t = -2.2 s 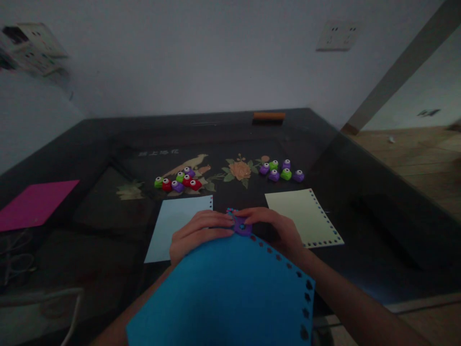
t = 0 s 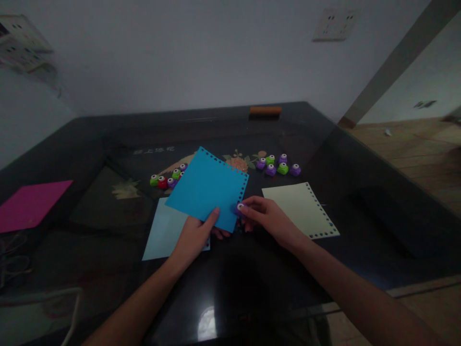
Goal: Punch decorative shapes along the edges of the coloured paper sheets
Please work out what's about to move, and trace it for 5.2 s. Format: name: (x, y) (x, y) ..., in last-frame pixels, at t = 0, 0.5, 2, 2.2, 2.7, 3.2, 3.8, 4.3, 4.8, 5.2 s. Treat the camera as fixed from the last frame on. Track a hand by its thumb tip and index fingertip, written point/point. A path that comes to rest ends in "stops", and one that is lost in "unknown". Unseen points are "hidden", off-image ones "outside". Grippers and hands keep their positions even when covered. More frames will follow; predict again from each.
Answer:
bright blue paper sheet: (209, 189) (206, 185) (202, 185) (202, 185) (201, 188) (205, 185) (210, 182) (218, 182) (227, 188) (239, 195)
purple craft punch: (241, 209) (239, 207) (255, 195) (254, 200) (254, 200) (256, 195) (306, 156) (282, 176) (281, 169) (284, 171)
right hand: (238, 207)/(239, 209) (240, 210)/(238, 202) (249, 202)/(248, 190) (251, 206)/(247, 195) (253, 206)/(248, 196) (253, 202)/(250, 190) (295, 165)/(299, 153) (283, 180)/(279, 172) (283, 172)/(278, 162) (294, 182)/(288, 183)

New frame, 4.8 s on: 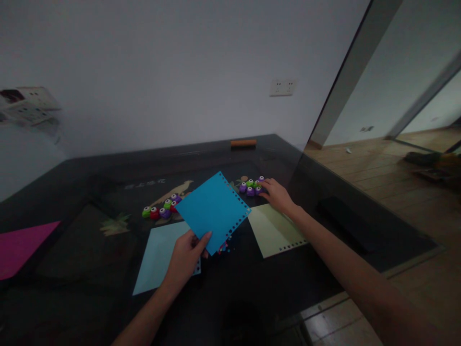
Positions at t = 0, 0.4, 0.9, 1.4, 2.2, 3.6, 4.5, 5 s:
bright blue paper sheet: (213, 210) (223, 216) (237, 225) (240, 226) (280, 219) (277, 225) stops
left hand: (212, 233)/(208, 242) (215, 236)/(212, 241) (218, 236)/(217, 242) (219, 235)/(215, 250) (252, 238)/(256, 231) (254, 243)/(259, 233) stops
right hand: (261, 193)/(256, 184) (266, 200)/(263, 201) (256, 221)/(255, 224) (258, 220)/(259, 225) (295, 216)/(296, 210) (290, 218)/(290, 211) (295, 217)/(293, 211) (295, 217)/(290, 212)

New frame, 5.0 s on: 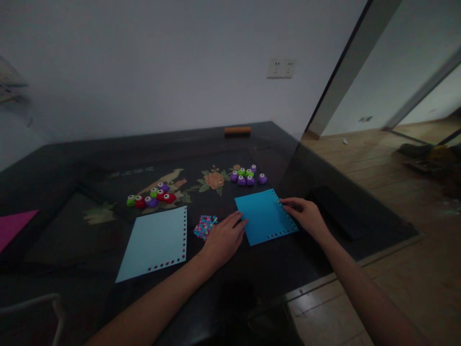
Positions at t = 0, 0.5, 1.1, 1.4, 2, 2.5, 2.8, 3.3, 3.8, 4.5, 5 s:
pale blue paper sheet: (156, 241) (156, 241) (156, 241) (156, 241) (156, 241) (154, 241) (154, 240) (148, 225) (176, 203) (199, 195) (208, 198)
left hand: (241, 231)/(248, 222) (213, 215)/(220, 206) (145, 225)/(150, 213) (151, 237)/(150, 211) (153, 238)/(153, 212) (152, 238)/(149, 216) (150, 232)/(147, 213) (137, 214)/(140, 208) (165, 222)/(166, 236) (187, 218)/(191, 234) (195, 222)/(200, 235)
right hand: (284, 207)/(280, 202) (286, 206)/(283, 201) (225, 202)/(220, 196) (179, 224)/(176, 206) (175, 227)/(174, 209) (177, 225)/(178, 214) (176, 223)/(180, 219) (175, 211)/(177, 214) (202, 191)/(206, 194) (219, 204)/(226, 218) (215, 219)/(217, 213)

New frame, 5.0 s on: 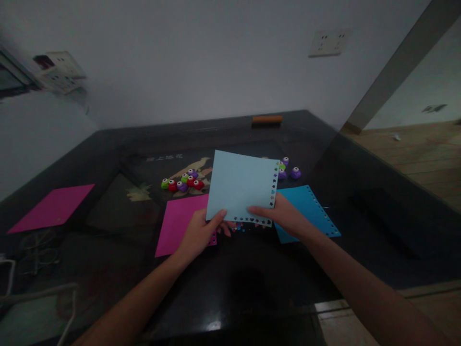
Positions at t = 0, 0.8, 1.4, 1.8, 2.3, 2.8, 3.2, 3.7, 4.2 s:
pale blue paper sheet: (243, 187) (254, 178) (258, 173) (265, 169) (263, 168) (262, 167) (265, 165) stops
red craft punch: (198, 185) (198, 185) (199, 179) (214, 187) (225, 198) (230, 204) stops
left hand: (227, 211)/(231, 224) (196, 186)/(196, 179) (206, 185)/(205, 178) (219, 195)/(216, 181) (228, 199)/(227, 192) (235, 209)/(234, 200) (233, 205)/(234, 196) stops
right hand: (248, 210)/(248, 204) (254, 200)/(256, 197) (257, 196)/(259, 195) (259, 191)/(261, 190) (258, 192)/(260, 190) (256, 195)/(257, 190) (257, 193)/(258, 193) stops

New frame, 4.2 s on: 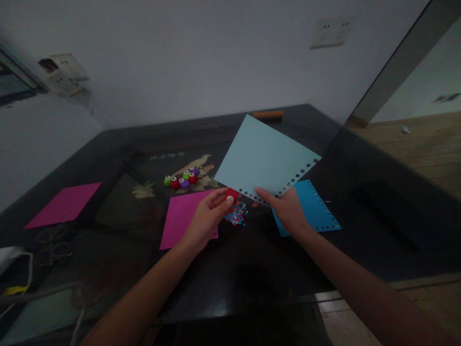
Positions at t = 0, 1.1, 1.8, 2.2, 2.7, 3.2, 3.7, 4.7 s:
pale blue paper sheet: (265, 160) (265, 158) (255, 168) stops
right hand: (256, 189)/(257, 190) (255, 189)/(257, 190) (251, 195)/(250, 191) (249, 196)/(247, 187) (248, 196)/(247, 185) stops

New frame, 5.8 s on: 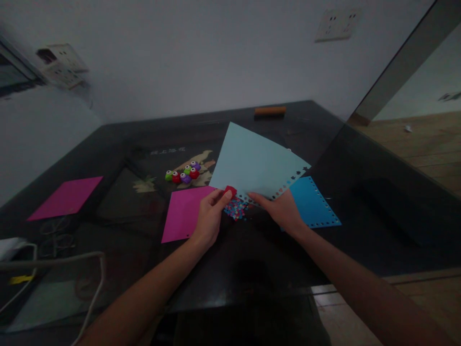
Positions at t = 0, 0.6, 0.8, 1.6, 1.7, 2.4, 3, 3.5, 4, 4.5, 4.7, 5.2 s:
pale blue paper sheet: (256, 164) (256, 164) (256, 165) (258, 163) (259, 162) (261, 161) (260, 162) (260, 161) (261, 161) (261, 159) (264, 159) (325, 136)
red craft punch: (230, 192) (231, 193) (232, 193) (237, 198) (236, 199) (234, 202) (232, 203) (234, 205) (235, 201) (228, 192) (225, 189) (222, 188)
left hand: (233, 192)/(235, 193) (234, 193)/(236, 194) (234, 193)/(237, 194) (241, 201)/(239, 198) (241, 202)/(239, 198) (238, 212)/(241, 196) (231, 211)/(244, 196) (235, 213)/(241, 199) (237, 205)/(241, 193) (228, 189)/(230, 188) (226, 189)/(226, 184) (224, 186)/(227, 187)
right hand: (250, 192)/(249, 177) (251, 191)/(251, 179) (251, 192)/(251, 181) (253, 190)/(255, 183) (253, 190)/(256, 183) (255, 188)/(257, 182) (256, 188)/(256, 179) (256, 187)/(257, 179) (256, 187)/(257, 181) (259, 183)/(257, 179) (263, 178)/(259, 180) (314, 157)/(319, 151)

